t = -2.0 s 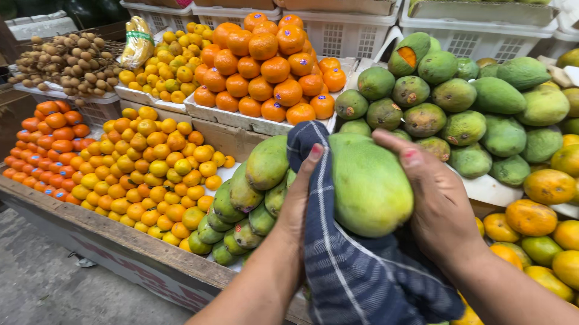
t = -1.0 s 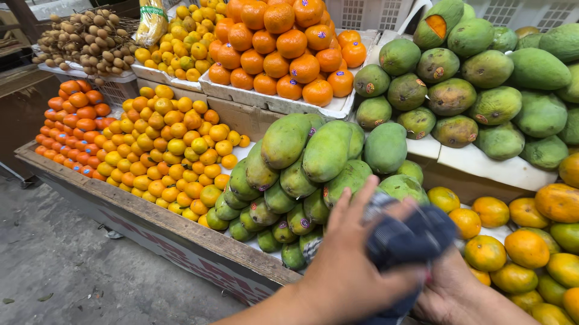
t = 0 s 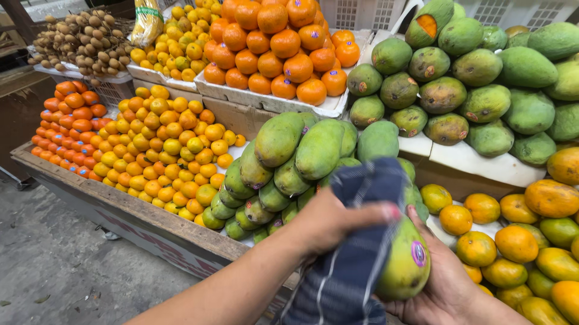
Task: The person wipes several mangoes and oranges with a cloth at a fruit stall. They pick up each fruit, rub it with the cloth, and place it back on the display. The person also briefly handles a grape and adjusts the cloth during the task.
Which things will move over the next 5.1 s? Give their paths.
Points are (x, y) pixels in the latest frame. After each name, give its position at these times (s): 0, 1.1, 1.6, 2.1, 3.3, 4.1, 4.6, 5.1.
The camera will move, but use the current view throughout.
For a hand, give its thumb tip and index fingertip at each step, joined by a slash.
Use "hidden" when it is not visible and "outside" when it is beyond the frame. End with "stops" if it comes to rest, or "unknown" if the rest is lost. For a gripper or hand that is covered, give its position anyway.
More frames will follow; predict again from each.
navy plaid cloth: (353, 248) (349, 251) (334, 270) (341, 267) (440, 231) outside (465, 312) (412, 307)
green mango with purple sticker: (403, 257) (397, 231) (376, 165) stops
yellow-orange citrus fruit: (517, 244) (517, 244) (517, 244) (517, 244) (517, 244) (517, 244) (499, 240) (485, 237)
left hand: (382, 214)/(384, 190) (371, 209)/(368, 186) (342, 228)/(344, 216) (361, 247)/(362, 225) (441, 207)/(441, 189) outside/(489, 281) (462, 267)/(483, 258) (399, 240)/(428, 258)
right hand: (412, 208)/(363, 223) (407, 194)/(366, 200) (367, 155)/(377, 129) (360, 153)/(382, 131) (492, 217)/(470, 186) (525, 320)/(493, 297) (531, 241)/(495, 235) (500, 259)/(479, 217)

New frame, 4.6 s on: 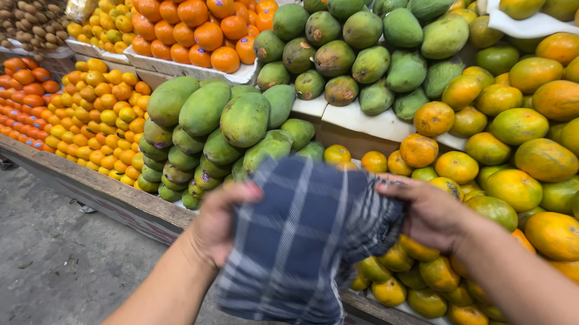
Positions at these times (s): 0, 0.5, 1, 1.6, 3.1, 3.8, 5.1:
navy plaid cloth: (299, 239) (279, 243) (368, 180) (388, 193) (356, 246) (311, 280) (280, 276)
yellow-orange citrus fruit: (385, 192) (384, 192) (380, 188) hidden (375, 225) (330, 267) (341, 221)
left hand: (250, 190)/(304, 191) (272, 187)/(303, 204) (367, 141)/(370, 158) (388, 170)/(374, 153) (350, 191)/(355, 195) (311, 231)/(331, 243) (287, 243)/(297, 266)
right hand: (382, 185)/(361, 183) (387, 209)/(378, 174) (351, 204)/(355, 164) (368, 217)/(361, 170) (367, 255)/(373, 193) (329, 295)/(335, 239) (345, 207)/(367, 184)

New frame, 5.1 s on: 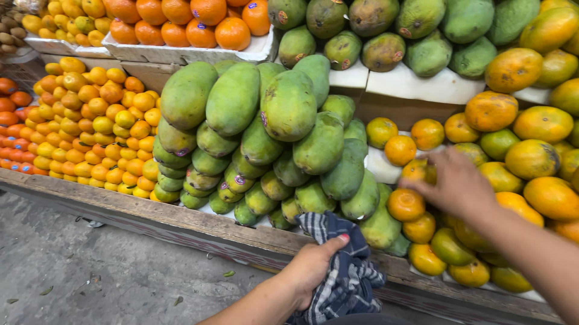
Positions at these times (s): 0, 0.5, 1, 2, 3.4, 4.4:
navy plaid cloth: (342, 271) (364, 188) (439, 166) (401, 228) (382, 231) (346, 261)
yellow-orange citrus fruit: (400, 150) (418, 137) (419, 159) (421, 206) (406, 212) (388, 166)
left hand: (344, 235)/(357, 257) (373, 177)/(374, 165) (462, 157)/(430, 146) (408, 168)/(398, 171) (390, 177)/(399, 195) (353, 230)/(361, 241)
right hand: (400, 185)/(418, 155) (398, 158)/(412, 120) (420, 209)/(430, 164) (394, 229)/(411, 174) (401, 240)/(406, 191) (447, 207)/(445, 179)

